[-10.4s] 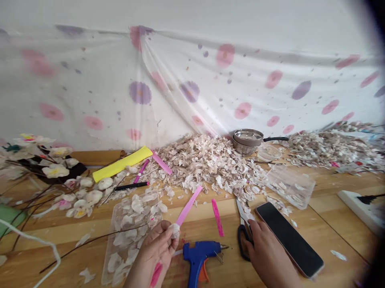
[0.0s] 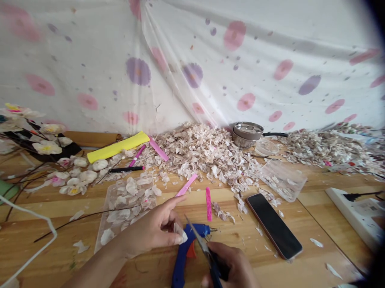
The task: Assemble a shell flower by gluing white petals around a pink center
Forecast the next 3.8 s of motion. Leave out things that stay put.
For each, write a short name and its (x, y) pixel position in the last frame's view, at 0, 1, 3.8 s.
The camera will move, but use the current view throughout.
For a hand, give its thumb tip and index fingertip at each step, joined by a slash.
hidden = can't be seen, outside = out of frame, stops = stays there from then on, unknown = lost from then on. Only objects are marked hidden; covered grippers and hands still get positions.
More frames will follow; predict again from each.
white shell petal: (182, 236) (180, 230) (171, 213)
blue-handled scissors: hidden (190, 228) (191, 258)
left hand: (184, 240)/(187, 197) (181, 221)/(182, 198) (174, 211)/(174, 189)

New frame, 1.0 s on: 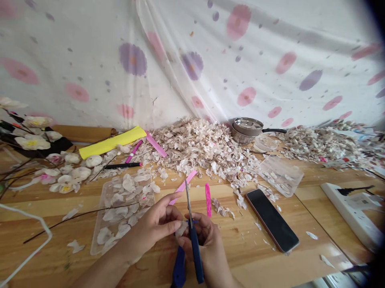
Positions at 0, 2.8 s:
white shell petal: (181, 229) (171, 211)
blue-handled scissors: (192, 226) (193, 256)
left hand: (182, 219)/(182, 195) (174, 210)/(174, 187)
right hand: (177, 241)/(187, 218) (186, 277)/(184, 261)

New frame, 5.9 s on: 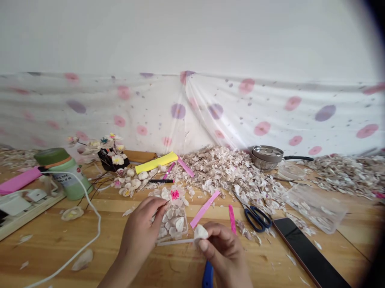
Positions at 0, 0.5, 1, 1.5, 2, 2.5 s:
white shell petal: (200, 232) (196, 220) (183, 217) (186, 222) (165, 241) (135, 270)
pink-centered flower on a thin stem: (168, 202) (167, 193) (177, 211) (176, 214) (159, 222) (133, 251)
blue hot glue gun: (208, 270) (208, 270) (208, 270) (208, 270) (216, 246) (221, 254)
left hand: (165, 204)/(170, 203) (169, 198)/(171, 201) (179, 221)/(180, 227) (178, 222)/(180, 235) (163, 227)/(166, 229) (126, 245)/(133, 237)
right hand: (199, 242)/(201, 242) (194, 227)/(197, 225) (181, 224)/(184, 225) (184, 226)/(188, 231) (188, 267)/(197, 263) (224, 285)/(221, 257)

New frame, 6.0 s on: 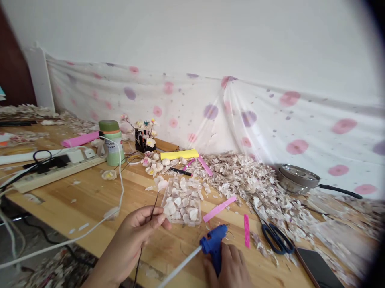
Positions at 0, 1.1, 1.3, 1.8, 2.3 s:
pink-centered flower on a thin stem: (153, 208) (195, 228) (196, 232) (196, 235) (197, 235)
blue hot glue gun: (214, 242) (206, 248) stops
left hand: (167, 213)/(166, 217) (198, 235)/(197, 261) (199, 243)/(199, 264) (198, 245)/(198, 269) (197, 244)/(196, 271)
right hand: (210, 252)/(217, 245) (207, 224)/(207, 230) (206, 223)/(204, 231) stops

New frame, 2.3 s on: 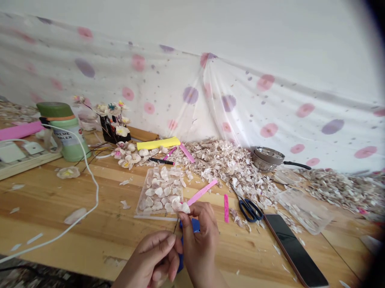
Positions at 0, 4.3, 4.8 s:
pink-centered flower on a thin stem: (176, 223) (176, 191) (183, 191)
right hand: (185, 211)/(183, 216) (181, 188)/(190, 182) (170, 197)/(183, 188)

